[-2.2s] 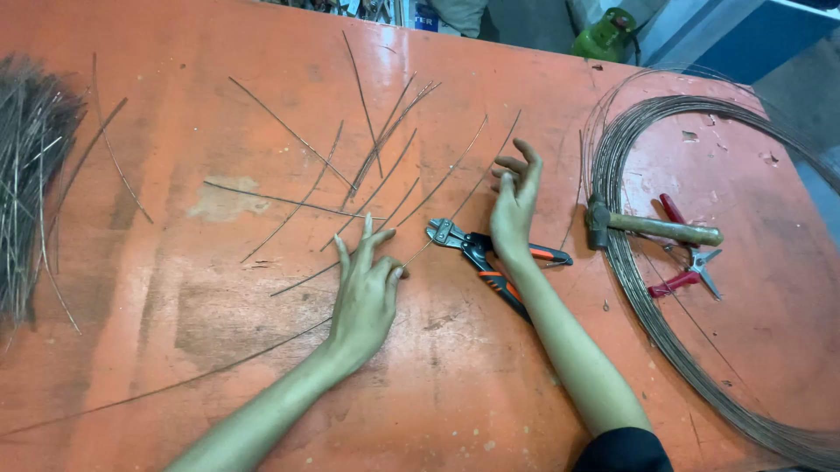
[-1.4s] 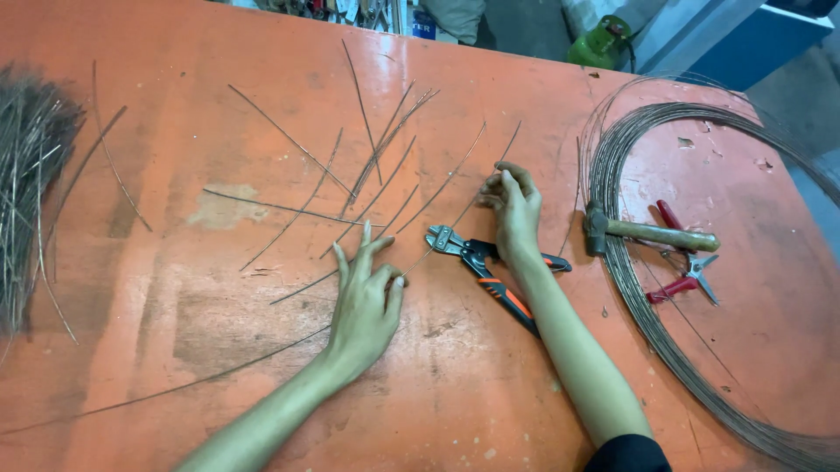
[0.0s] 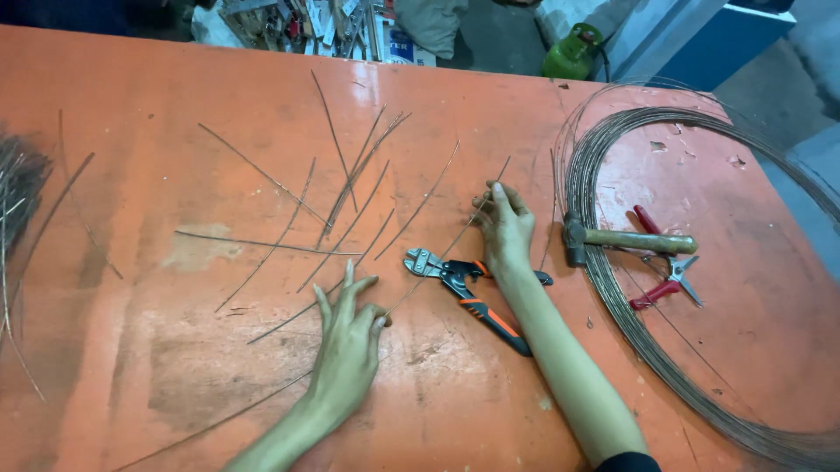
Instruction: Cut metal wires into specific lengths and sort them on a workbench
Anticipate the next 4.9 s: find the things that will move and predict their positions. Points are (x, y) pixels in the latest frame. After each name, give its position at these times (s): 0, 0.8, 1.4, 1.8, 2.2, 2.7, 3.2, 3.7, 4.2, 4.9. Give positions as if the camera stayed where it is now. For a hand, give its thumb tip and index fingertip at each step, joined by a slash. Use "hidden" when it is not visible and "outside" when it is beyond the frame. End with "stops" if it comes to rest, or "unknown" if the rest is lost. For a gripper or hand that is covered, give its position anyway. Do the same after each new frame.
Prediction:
left hand: (375, 321)/(388, 329) (374, 315)/(383, 322) (375, 320)/(382, 325) (377, 320)/(382, 326) (386, 317)/(387, 323) (381, 316)/(386, 317) (382, 318)/(385, 320) (379, 318)/(380, 325) (393, 324)/(395, 321) (398, 312)/(396, 313)
right hand: (495, 187)/(491, 184) (411, 281)/(404, 204) (422, 283)/(415, 198) (422, 284)/(413, 199) (421, 285)/(417, 196) (420, 282)/(416, 197) (422, 283)/(420, 193) (426, 279)/(426, 190) (417, 280)/(425, 222) (406, 291)/(412, 215)

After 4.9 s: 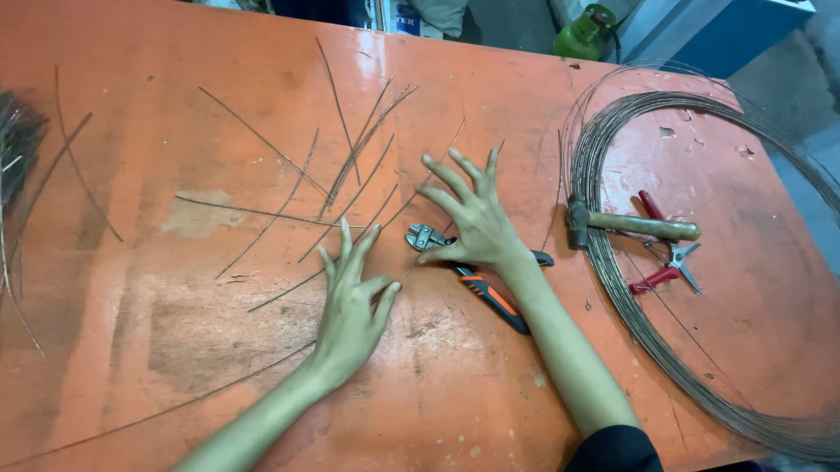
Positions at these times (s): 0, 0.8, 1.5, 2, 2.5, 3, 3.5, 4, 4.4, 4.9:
orange and black bolt cutters: (466, 271) (466, 271) (466, 271) (466, 271) (476, 258) (487, 229) (457, 266) (452, 259) (451, 259) (447, 267)
long metal wire strand: (314, 342) (309, 341) (316, 342) (307, 346) (362, 256) (374, 239) (382, 232) (386, 235) (384, 246) (382, 244)
left hand: (399, 286)/(397, 287) (396, 285)/(395, 282) (397, 282)/(392, 282) (390, 283)/(384, 287) (367, 266)/(366, 264) (374, 250)/(374, 249) (383, 239)/(381, 240) (388, 246)/(387, 245) (382, 254)/(385, 264) (382, 250)/(384, 261)
right hand: (408, 265)/(417, 188) (413, 262)/(426, 208) (405, 254)/(407, 210) (416, 232)/(422, 176) (493, 308)/(505, 238) (509, 276)/(488, 255) (488, 300)/(477, 274) (486, 295)/(476, 274) (488, 297)/(485, 285) (490, 306)/(480, 291)

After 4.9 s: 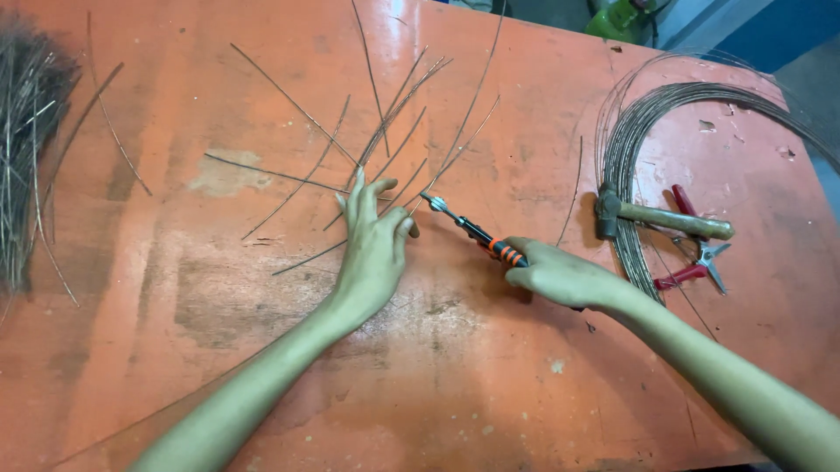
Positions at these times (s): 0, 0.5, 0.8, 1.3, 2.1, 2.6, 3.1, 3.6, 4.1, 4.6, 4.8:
orange and black bolt cutters: (486, 240) (481, 239) (479, 254) (498, 233) (521, 225) stops
long metal wire strand: (409, 216) (408, 210) (322, 307) (261, 352) (300, 344) (294, 284) (290, 266) (324, 264) (293, 253) (290, 266) (291, 263)
left hand: (410, 222)/(410, 233) (413, 223)/(417, 230) (416, 240)/(414, 247) (406, 228)/(411, 237) (464, 233)/(469, 226) (398, 252)/(394, 260) (394, 240)/(389, 239) (476, 244)/(473, 239) (397, 226)/(390, 218) (389, 233)/(389, 209) (388, 235)/(388, 210)
right hand: (516, 286)/(505, 271) (512, 281)/(508, 267) (508, 295)/(507, 294) (517, 269)/(535, 225) (474, 209)/(472, 201) (526, 142)/(526, 143) (523, 154)/(522, 155) (593, 168)/(591, 171) (525, 157)/(528, 155) (407, 223)/(432, 135) (405, 227)/(424, 140)

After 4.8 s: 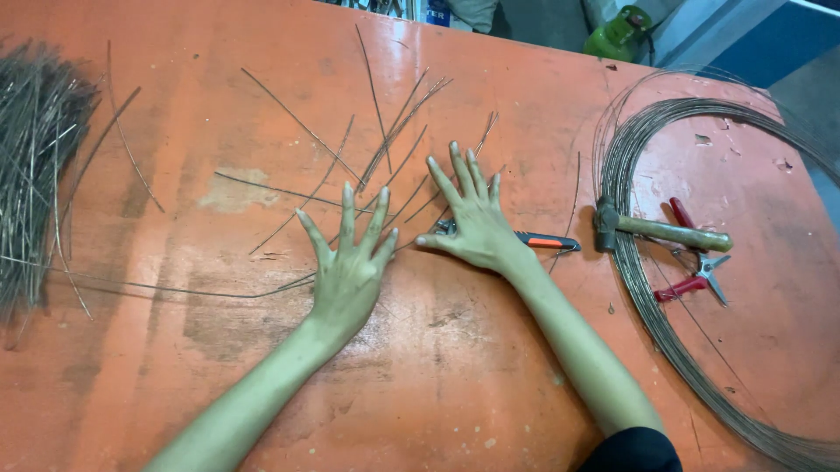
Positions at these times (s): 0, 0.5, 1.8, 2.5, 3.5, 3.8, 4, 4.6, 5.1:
orange and black bolt cutters: (520, 240) (520, 240) (520, 240) (520, 240) (520, 240) (520, 240) (520, 240) (494, 253) (510, 249)
left hand: (393, 252)/(393, 228) (386, 252)/(391, 235) (384, 256)/(377, 251) (385, 253)/(377, 255) (385, 254)/(378, 251) (384, 253)/(378, 252) (382, 254)/(376, 251) (378, 260)/(375, 254) (372, 261)/(373, 259)
right hand: (410, 244)/(427, 160) (405, 249)/(423, 165) (404, 249)/(420, 168) (404, 251)/(420, 170) (400, 254)/(412, 168) (399, 251)/(412, 168) (417, 250)/(438, 169) (510, 297)/(522, 238) (533, 274)/(522, 241)

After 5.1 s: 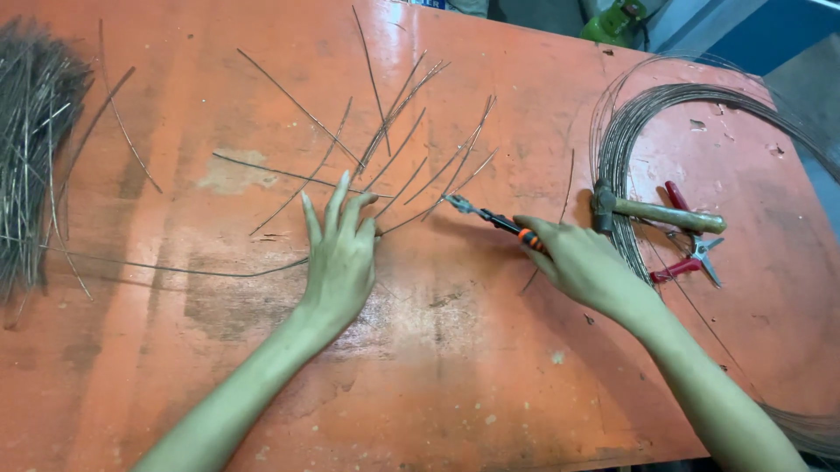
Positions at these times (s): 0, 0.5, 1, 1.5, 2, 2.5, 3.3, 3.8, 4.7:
orange and black bolt cutters: (509, 227) (504, 212) (475, 260) (474, 252) (468, 253) (465, 245) (461, 247) (472, 249) (500, 244)
long metal wire strand: (295, 264) (306, 247) (320, 224) (313, 224) (302, 217) (303, 202) (303, 211) (289, 195) (278, 153)
left hand: (372, 240)/(373, 237) (389, 221)/(387, 219) (407, 198)/(402, 196) (402, 196)/(399, 193) (393, 201)/(394, 193) (401, 182)/(396, 183) (404, 174)/(395, 187) (390, 193)/(386, 190) (417, 217)/(407, 214)
right hand: (531, 252)/(520, 221) (503, 255)/(489, 228) (483, 298)/(480, 296) (485, 289)/(478, 281) (482, 293)/(473, 290) (474, 288)/(466, 281) (467, 287)/(462, 286) (481, 288)/(482, 287) (425, 241)/(421, 224)

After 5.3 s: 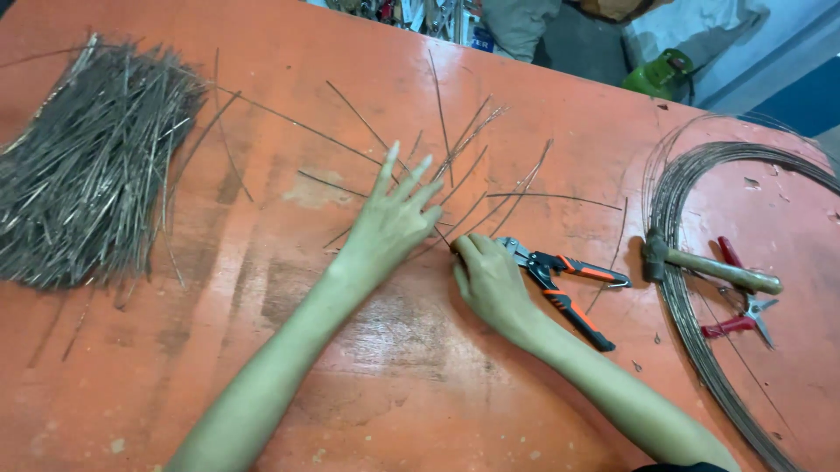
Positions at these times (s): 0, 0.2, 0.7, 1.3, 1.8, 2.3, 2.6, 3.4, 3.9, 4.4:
long metal wire strand: (341, 144) (316, 126) (255, 151) (343, 257) (405, 234) (510, 203) (520, 192) (547, 214) (547, 215) (519, 220)
left hand: (434, 215)/(437, 209) (394, 185)/(393, 171) (345, 192)/(330, 187) (412, 232)/(423, 240) (470, 224)/(480, 231) (456, 204)/(471, 209) (482, 184)/(491, 190) (504, 193)/(510, 203) (512, 190)/(510, 204) (482, 209)/(492, 215)
right hand: (458, 261)/(457, 252) (443, 269)/(445, 254) (358, 246)/(351, 224) (476, 248)/(452, 235) (619, 225)/(599, 218) (575, 236)/(557, 219) (574, 237)/(564, 222) (577, 265)/(578, 230) (609, 270)/(609, 245) (564, 249)/(558, 222)

